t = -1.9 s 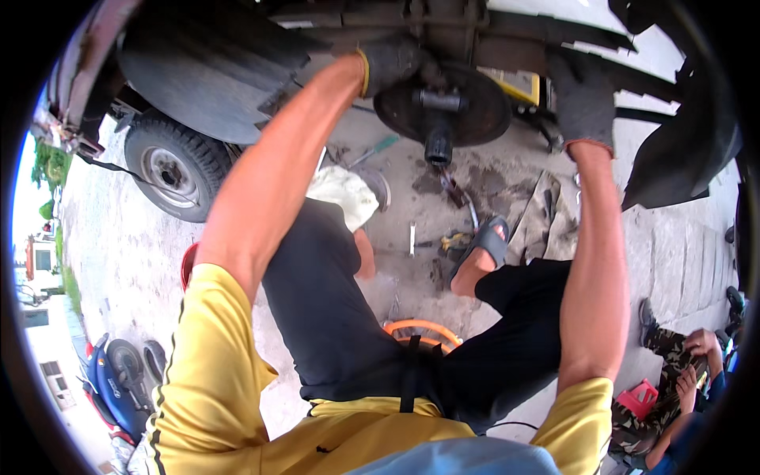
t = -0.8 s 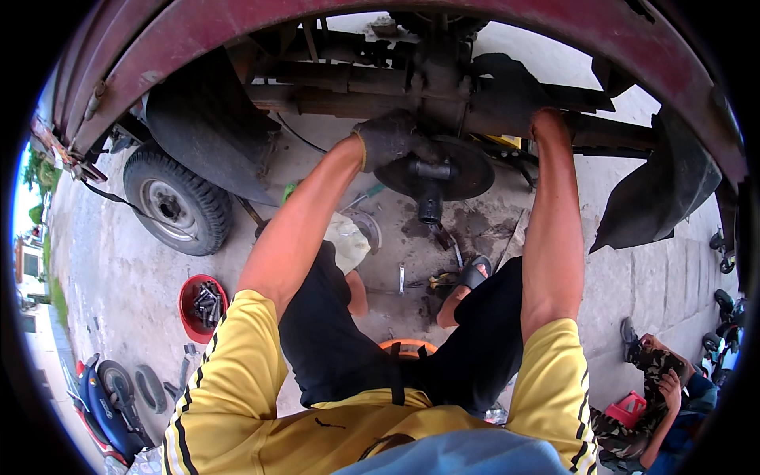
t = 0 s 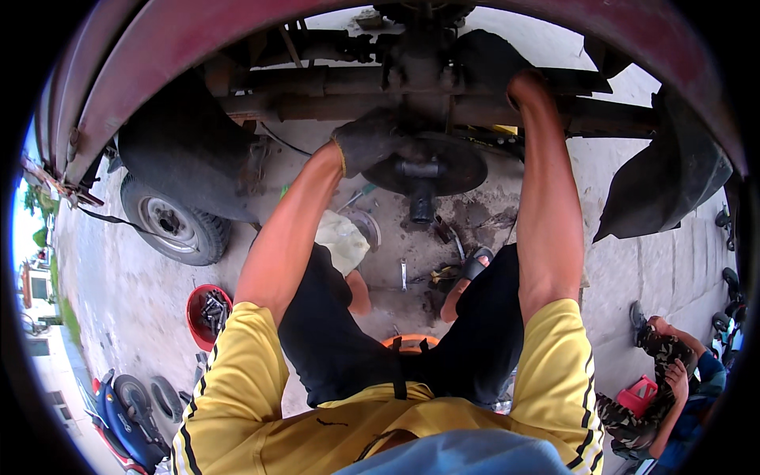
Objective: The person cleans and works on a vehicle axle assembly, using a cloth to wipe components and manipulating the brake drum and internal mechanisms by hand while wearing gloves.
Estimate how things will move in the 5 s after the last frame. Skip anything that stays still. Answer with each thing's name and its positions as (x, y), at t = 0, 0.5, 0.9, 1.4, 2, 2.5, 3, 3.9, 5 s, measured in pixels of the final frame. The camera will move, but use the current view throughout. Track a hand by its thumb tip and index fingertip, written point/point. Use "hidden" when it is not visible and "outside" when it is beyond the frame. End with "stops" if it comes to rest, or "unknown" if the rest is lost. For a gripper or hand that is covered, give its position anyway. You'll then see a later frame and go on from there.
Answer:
left hand: (422, 155)/(422, 137) (420, 155)/(420, 136) (416, 162)/(421, 139) (412, 161)/(419, 137) (412, 152)/(423, 133) (406, 131)/(426, 123) (420, 120)/(433, 123) (414, 123)/(421, 124) (416, 130)/(428, 127)
right hand: (462, 52)/(454, 47) (455, 62)/(454, 53) (448, 65)/(450, 48) (471, 55)/(466, 42) (471, 124)/(470, 124) (456, 121)/(459, 118) (455, 122)/(453, 124) (440, 113)/(438, 116) (425, 169)/(435, 164)

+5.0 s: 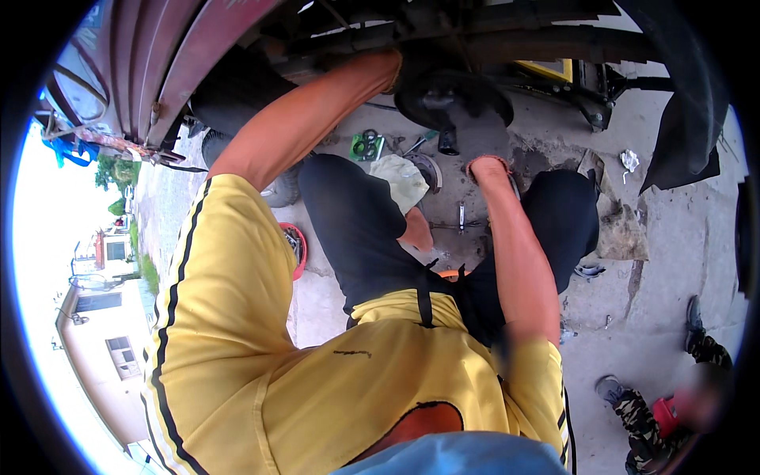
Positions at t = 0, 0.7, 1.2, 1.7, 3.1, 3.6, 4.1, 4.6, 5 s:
left hand: (446, 73)/(460, 70) (450, 97)/(465, 72) (444, 95)/(450, 69) (441, 82)/(462, 72) (401, 77)/(408, 64) (398, 82)/(397, 69) (433, 128)/(450, 107) (457, 124)/(470, 115) (504, 213)/(507, 196)
right hand: (451, 106)/(467, 103) (449, 88)/(460, 72) (452, 93)/(459, 70) (450, 93)/(458, 75) (454, 91)/(461, 74) (459, 92)/(466, 77) (446, 90)/(446, 77) (477, 117)/(476, 104) (511, 177)/(516, 171)

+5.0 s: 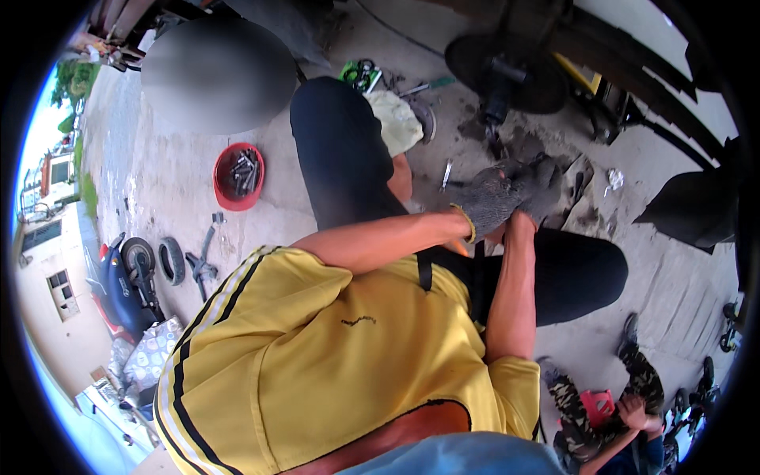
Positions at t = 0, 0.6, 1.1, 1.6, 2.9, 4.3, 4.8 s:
grey work glove with yellow cuff: hidden hidden hidden (392, 187) (364, 144) hidden hidden
left hand: (524, 195)/(527, 178) (417, 171)/(428, 152) (402, 197)/(413, 172) (412, 196)/(425, 172) (366, 121)/(362, 106) (504, 25)/(498, 27) (496, 22)/(496, 30)
right hand: (531, 160)/(533, 155) (455, 118)/(455, 118) (406, 120)/(404, 118) (449, 135)/(446, 132) (476, 128)/(470, 132) (526, 83)/(535, 59) (527, 82)/(533, 61)

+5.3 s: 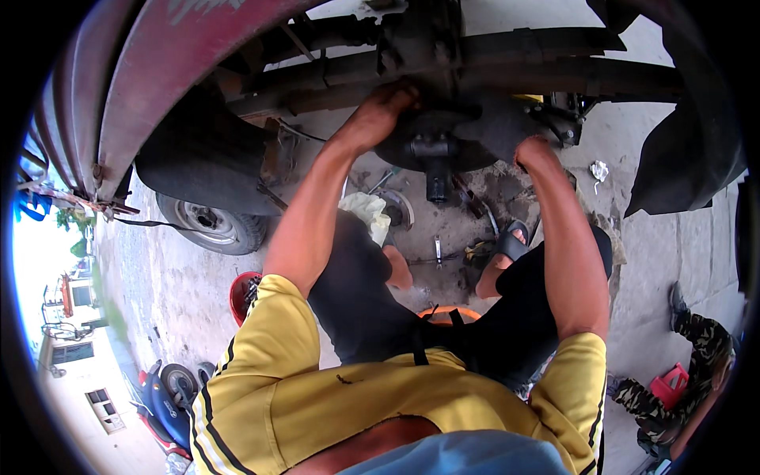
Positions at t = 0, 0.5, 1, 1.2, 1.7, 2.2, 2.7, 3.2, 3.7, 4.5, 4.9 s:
left hand: (411, 96)/(418, 100) (416, 99)/(422, 102) (430, 94)/(428, 89) (433, 100)/(430, 96) (424, 101)/(424, 97) (421, 99)/(421, 97) (412, 101)/(418, 96) (405, 107)/(418, 100) (408, 104)/(415, 100) (401, 106)/(405, 101) (424, 105)/(423, 100)
right hand: (459, 130)/(465, 103) (458, 133)/(463, 109) (459, 132)/(463, 110) (458, 133)/(463, 111) (452, 131)/(458, 113) (451, 127)/(450, 109) (450, 128)/(442, 108) (449, 127)/(441, 107) (449, 127)/(444, 109) (448, 128)/(446, 111) (455, 129)/(455, 112)

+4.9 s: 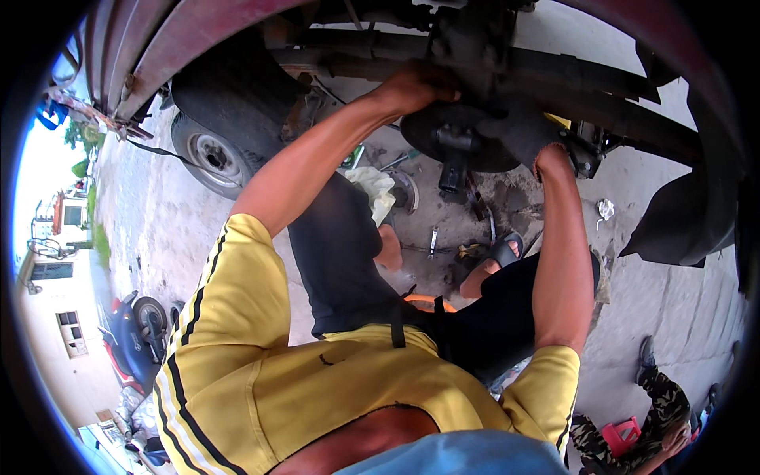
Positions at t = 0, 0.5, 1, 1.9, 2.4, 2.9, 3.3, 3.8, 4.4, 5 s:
left hand: (457, 98)/(457, 93) (468, 97)/(464, 91) (457, 94)/(457, 90) (460, 96)/(455, 92) (456, 97)/(455, 88) (474, 103)/(477, 89) (457, 96)/(454, 92) (473, 93)/(470, 87) (460, 89)/(457, 80) (467, 89)/(465, 83)
right hand: (480, 128)/(484, 113) (487, 128)/(495, 110) (474, 123)/(486, 101) (474, 123)/(483, 107) (471, 121)/(477, 104) (489, 129)/(513, 121) (466, 130)/(473, 120) (460, 130)/(464, 117) (461, 126)/(467, 116) (451, 129)/(460, 118)

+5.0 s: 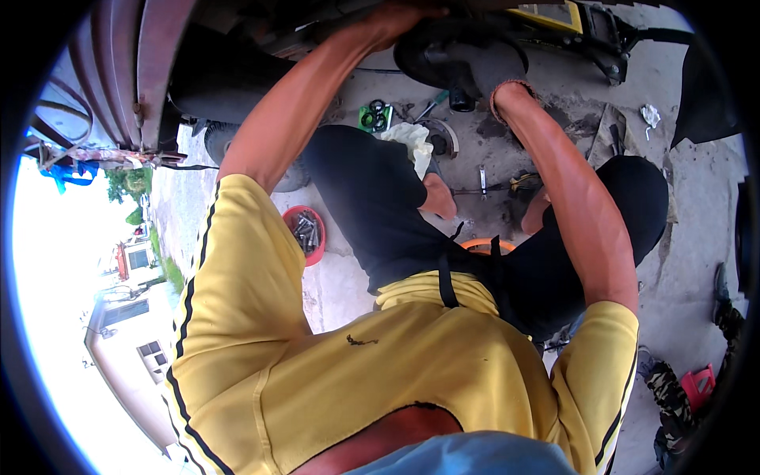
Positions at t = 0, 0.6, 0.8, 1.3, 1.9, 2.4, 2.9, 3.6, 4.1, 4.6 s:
left hand: (446, 11)/(446, 9) (447, 15)/(457, 20) (452, 15)/(455, 10) (426, 20)/(435, 12) (436, 18)/(439, 10) (437, 17)/(439, 12) (445, 18)/(448, 15) (433, 11)/(440, 6) (462, 59)/(462, 65) (480, 99)/(490, 101)
right hand: (443, 51)/(454, 40) (449, 46)/(461, 32) (471, 18)/(481, 9) (457, 9)/outside (445, 9)/(455, 1) (442, 7)/(445, 0) (449, 9)/(458, 3) (481, 13)/(489, 4) (484, 66)/(490, 45) (500, 106)/(504, 93)

